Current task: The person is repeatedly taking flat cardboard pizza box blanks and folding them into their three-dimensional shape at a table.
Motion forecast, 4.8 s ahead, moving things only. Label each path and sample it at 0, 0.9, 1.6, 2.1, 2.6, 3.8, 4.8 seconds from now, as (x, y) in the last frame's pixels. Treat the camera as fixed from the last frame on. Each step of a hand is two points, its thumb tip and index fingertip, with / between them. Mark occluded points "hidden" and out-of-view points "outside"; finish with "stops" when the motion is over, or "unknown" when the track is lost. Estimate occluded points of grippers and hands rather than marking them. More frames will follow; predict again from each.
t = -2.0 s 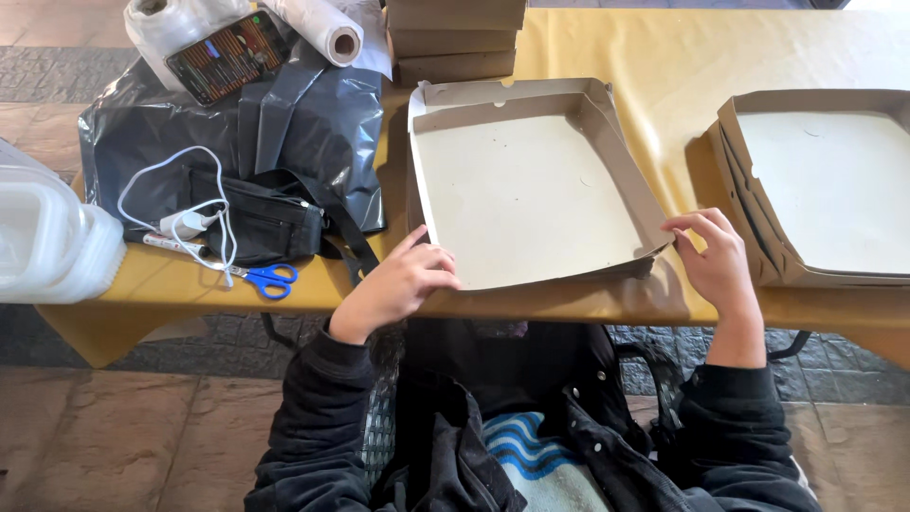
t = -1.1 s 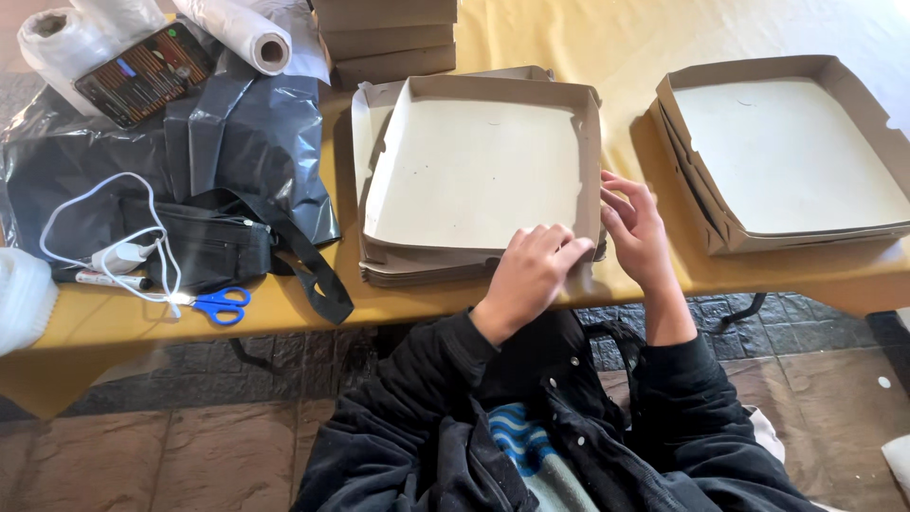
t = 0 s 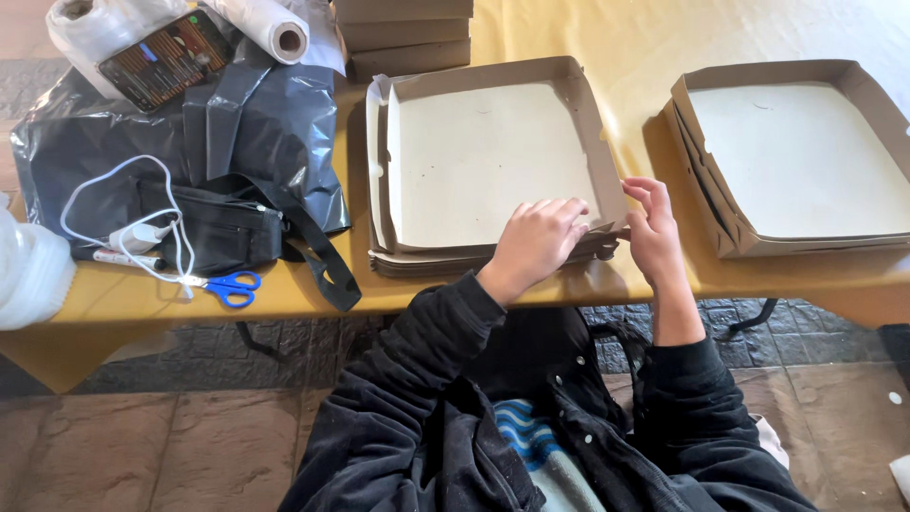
brown cardboard pizza box tray with white inside: (493, 161) (478, 170) (479, 174) (475, 172) (479, 169) (489, 175) (492, 172)
brown cardboard pizza box tray with white inside: (801, 155) (801, 155) (801, 155) (801, 155) (801, 155) (830, 155) (841, 145)
left hand: (582, 228)/(584, 209) (393, 226)/(398, 237) (422, 238)/(406, 227) (444, 249)/(415, 219) (455, 257)/(420, 219) (594, 267)/(596, 246) (677, 305)/(684, 293)
right hand: (637, 216)/(631, 184) (435, 264)/(431, 248) (432, 288)/(418, 264) (542, 237)/(552, 216) (549, 250)/(560, 215) (736, 219)/(745, 208) (767, 199)/(766, 205)

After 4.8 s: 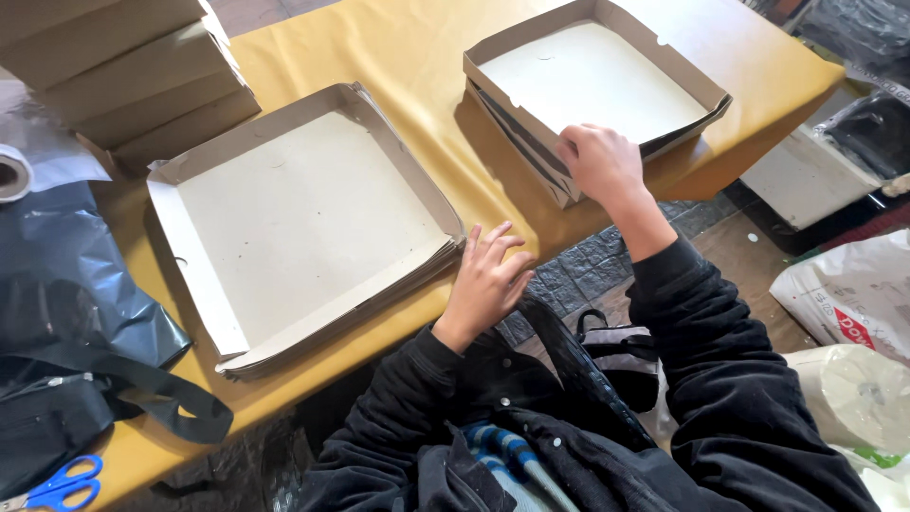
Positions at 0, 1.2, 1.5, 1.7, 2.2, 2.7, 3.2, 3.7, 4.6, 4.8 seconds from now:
brown cardboard pizza box tray with white inside: (594, 81) (254, 247) (263, 245) (269, 240) (276, 240) (271, 247) (251, 260) (249, 248) (232, 293) (250, 285)
left hand: (533, 273)/(533, 260) (407, 301)/(408, 285) (407, 270)/(407, 258) (417, 256)/(412, 244) (419, 238)/(413, 242) (393, 263)/(387, 266) (222, 326)/(241, 321) (226, 323)/(230, 333) (154, 336)/(173, 327) (169, 343)/(182, 333)
right hand: (564, 146)/(567, 151) (399, 251)/(403, 250) (415, 244)/(408, 237) (424, 231)/(417, 217) (426, 233)/(421, 218) (445, 228)/(431, 218) (316, 343)/(302, 337) (260, 349)/(247, 339) (333, 365)/(325, 373) (389, 321)/(383, 331)

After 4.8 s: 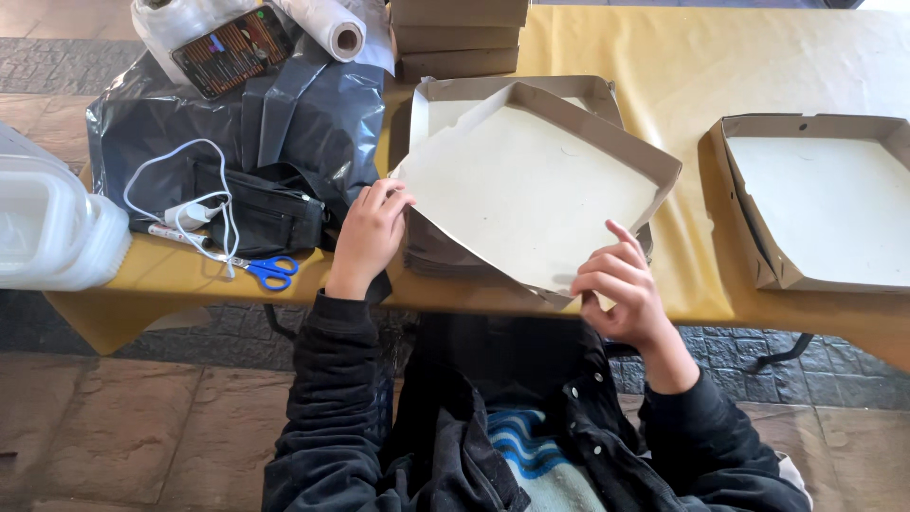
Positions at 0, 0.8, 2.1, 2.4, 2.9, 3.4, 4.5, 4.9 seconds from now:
brown cardboard pizza box tray with white inside: (533, 192) (546, 181) (522, 161) (522, 160) (523, 161) (533, 161) (527, 161) (528, 156)
left hand: (399, 210)/(410, 207) (493, 280)/(489, 273) (577, 262)/(590, 246) (575, 265)/(582, 249) (565, 261)/(562, 250) (470, 233)/(451, 229) (429, 215)/(435, 220) (444, 213)/(451, 213)
right hand: (581, 285)/(572, 290) (694, 231)/(696, 209) (598, 255)/(618, 219) (567, 275)/(585, 248) (588, 280)/(598, 272) (632, 258)/(633, 248) (461, 261)/(459, 239) (448, 243)/(436, 232)

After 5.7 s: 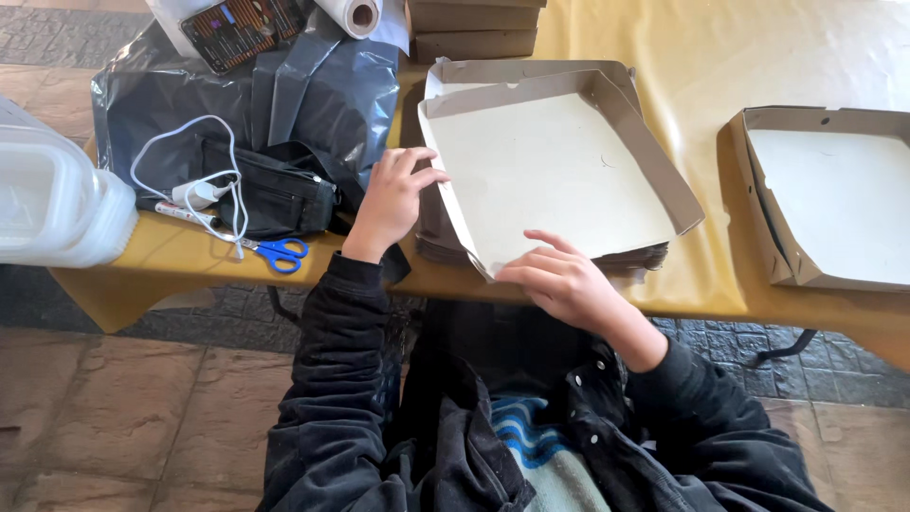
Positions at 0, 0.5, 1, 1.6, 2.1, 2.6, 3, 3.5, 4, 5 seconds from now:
brown cardboard pizza box tray with white inside: (552, 175) (575, 181) (560, 166) (537, 158) (533, 159) (531, 163) (530, 164) (540, 161) (535, 164) (527, 164)
left hand: (415, 181)/(443, 182) (435, 199)/(448, 189) (457, 217)/(452, 216) (474, 252)/(465, 247) (496, 220)/(483, 213) (487, 229)/(466, 193) (484, 238)/(469, 194) (492, 154)/(492, 122) (498, 105)/(487, 71) (503, 106)/(486, 76)
right hand: (516, 278)/(498, 278) (609, 294)/(597, 302) (659, 267)/(653, 268) (666, 219)/(659, 214) (623, 208)/(605, 198) (580, 229)/(597, 194) (591, 240)/(606, 204) (607, 174)/(607, 149) (570, 101)/(577, 68) (567, 89)/(577, 69)

